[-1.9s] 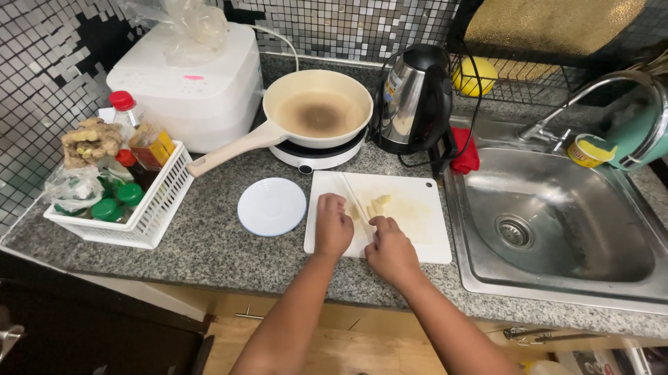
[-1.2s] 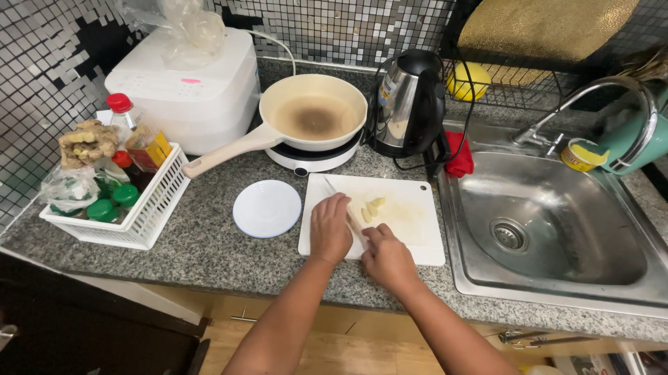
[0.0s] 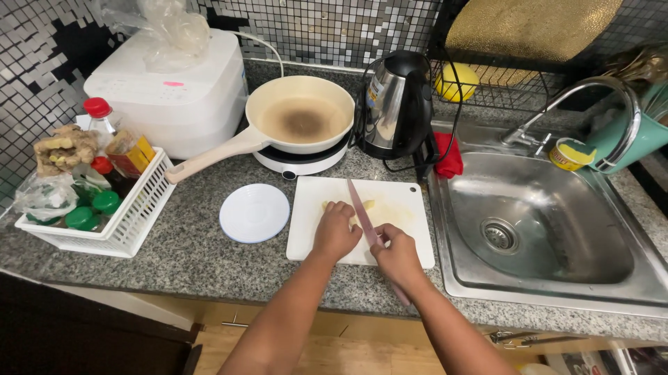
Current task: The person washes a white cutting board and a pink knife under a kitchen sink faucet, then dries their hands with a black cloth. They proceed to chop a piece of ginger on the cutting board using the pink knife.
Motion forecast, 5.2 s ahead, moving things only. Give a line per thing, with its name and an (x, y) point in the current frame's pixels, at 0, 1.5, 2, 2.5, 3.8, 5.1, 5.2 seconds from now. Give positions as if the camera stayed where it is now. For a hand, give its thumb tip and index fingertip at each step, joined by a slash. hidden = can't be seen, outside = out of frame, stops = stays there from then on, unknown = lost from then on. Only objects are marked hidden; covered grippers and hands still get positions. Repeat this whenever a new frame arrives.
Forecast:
pink knife: (367, 225) (356, 217) (354, 213) (355, 217) (349, 209) (363, 213) (365, 213)
left hand: (356, 227)/(354, 216) (348, 221)/(349, 219) (346, 221)/(348, 219) (347, 222)/(348, 220) (345, 222)/(350, 218) (345, 214)/(343, 205) (351, 213)/(342, 206)
right hand: (375, 245)/(375, 233) (368, 242)/(364, 221) (363, 232)/(359, 210) (365, 241)/(361, 218) (359, 236)/(353, 212) (369, 235)/(377, 227) (369, 236)/(378, 229)

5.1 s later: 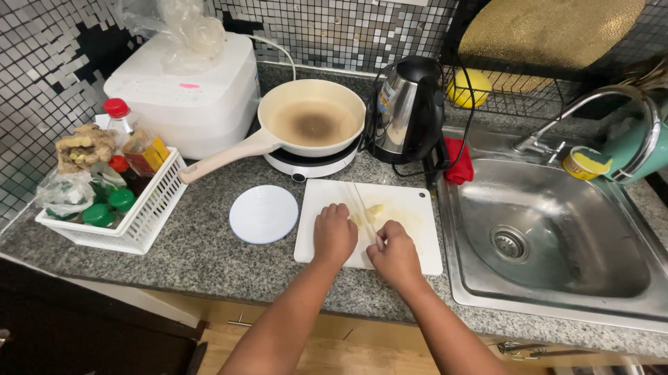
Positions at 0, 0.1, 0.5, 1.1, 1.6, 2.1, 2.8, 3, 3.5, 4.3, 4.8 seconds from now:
pink knife: (368, 223) (370, 222) (371, 223) (369, 225) (388, 229) (380, 229) (371, 231) (371, 232) (367, 232) stops
left hand: (350, 223)/(349, 214) (356, 222)/(347, 215) (351, 224)/(353, 217) (339, 220)/(336, 212) (380, 232)/(374, 208) (365, 231)/(362, 213) (359, 234)/(358, 226) (359, 234)/(360, 226) stops
right hand: (374, 245)/(382, 238) (374, 246)/(383, 239) (374, 244)/(384, 237) (370, 245)/(379, 239) (391, 249)/(400, 245) (386, 251)/(394, 245) (378, 255)/(387, 250) (377, 255)/(386, 248) (373, 258)/(374, 236) (371, 253)/(370, 232) (373, 259)/(374, 239)

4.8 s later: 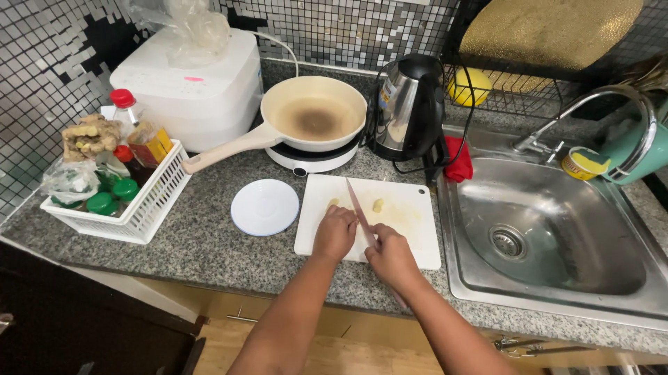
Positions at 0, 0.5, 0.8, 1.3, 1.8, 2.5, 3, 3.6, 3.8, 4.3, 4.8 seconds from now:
left hand: (354, 220)/(356, 218) (354, 221)/(356, 217) (354, 222)/(356, 219) (354, 222)/(355, 218) (354, 223)/(355, 218) (353, 223)/(355, 220) (351, 222)/(355, 220) (351, 222)/(352, 221) (351, 223)/(352, 220) (360, 225)/(362, 216) (341, 211)/(349, 207)

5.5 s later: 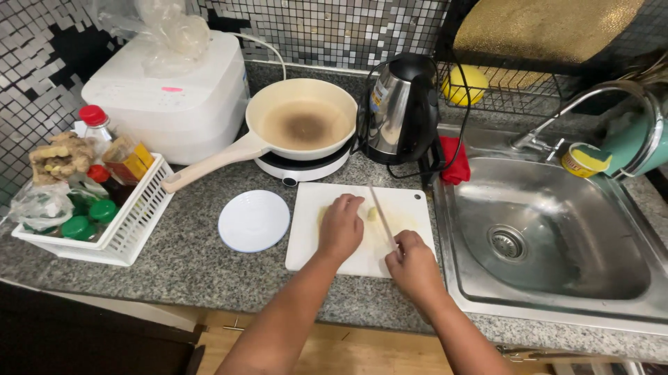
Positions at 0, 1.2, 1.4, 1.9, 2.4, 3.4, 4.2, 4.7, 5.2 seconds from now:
pink knife: (387, 229) (371, 238) (368, 238) (368, 238) (363, 232) (365, 232) (370, 235) (368, 235) (363, 229)
peeled ginger slice: (373, 214) (356, 224) stops
left hand: (356, 217)/(363, 198) (353, 230)/(354, 215) (356, 226)/(357, 219) (356, 225)/(357, 221) stops
right hand: (393, 252)/(396, 241) (379, 259)/(380, 250) (379, 260)/(381, 250) (377, 267)/(377, 235) (373, 254)/(366, 230) (375, 258)/(371, 230) (381, 258)/(378, 230) (378, 259)/(375, 230) (371, 256)/(370, 228)

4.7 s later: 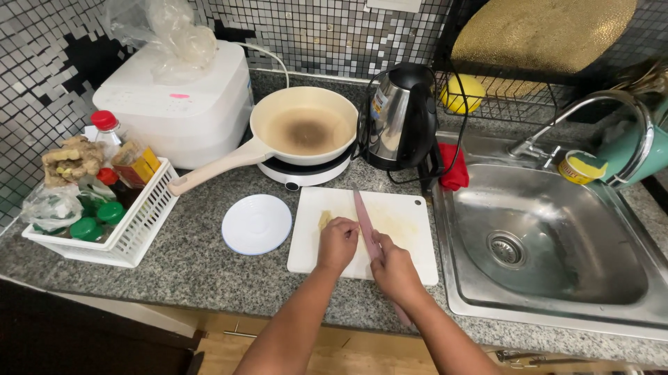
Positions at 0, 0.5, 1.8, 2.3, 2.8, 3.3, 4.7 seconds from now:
pink knife: (368, 235) (364, 230) (370, 230) (363, 231) (379, 231) (388, 223) (386, 237)
peeled ginger slice: (358, 229) (357, 229) (358, 224) (365, 217) (365, 226) (372, 227) (374, 229)
left hand: (357, 229)/(358, 225) (357, 228)/(357, 226) (348, 231)/(352, 218) (363, 240)/(373, 229) (358, 230)/(361, 222) (374, 235)/(372, 218) (371, 231)/(374, 223)
right hand: (379, 259)/(376, 231) (372, 256)/(371, 229) (382, 258)/(386, 239) (381, 260)/(381, 248) (385, 249)/(392, 244) (393, 240)/(402, 235) (394, 264)/(394, 243)

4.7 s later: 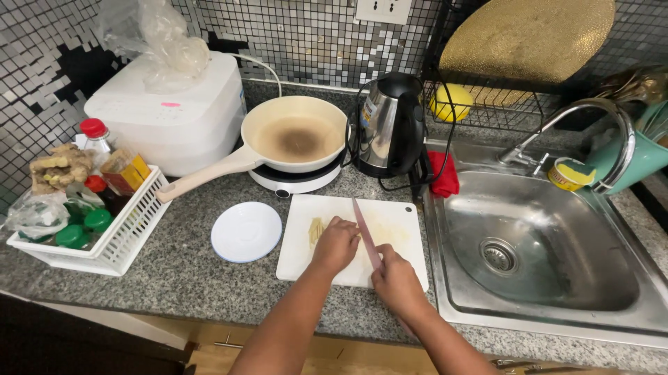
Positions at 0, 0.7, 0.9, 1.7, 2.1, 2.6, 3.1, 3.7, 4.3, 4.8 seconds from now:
pink knife: (369, 244) (365, 235) (361, 239) (361, 240) (360, 242) (358, 235) (358, 238) (362, 239) (354, 238) (343, 239)
left hand: (356, 238)/(359, 231) (352, 238)/(353, 234) (351, 238)/(354, 235) (351, 238)/(351, 236) (350, 238)/(351, 236) (350, 238)/(352, 236) (351, 237)/(351, 238) (346, 239)/(348, 237) (348, 238)/(356, 229) (337, 235)/(343, 231)
right hand: (378, 271)/(378, 250) (373, 259)/(371, 242) (370, 262)/(368, 245) (369, 261)/(368, 242) (367, 264)/(365, 244) (366, 256)/(364, 235) (368, 262)/(365, 241) (366, 255)/(368, 237) (369, 259)/(371, 250) (361, 256)/(360, 248)

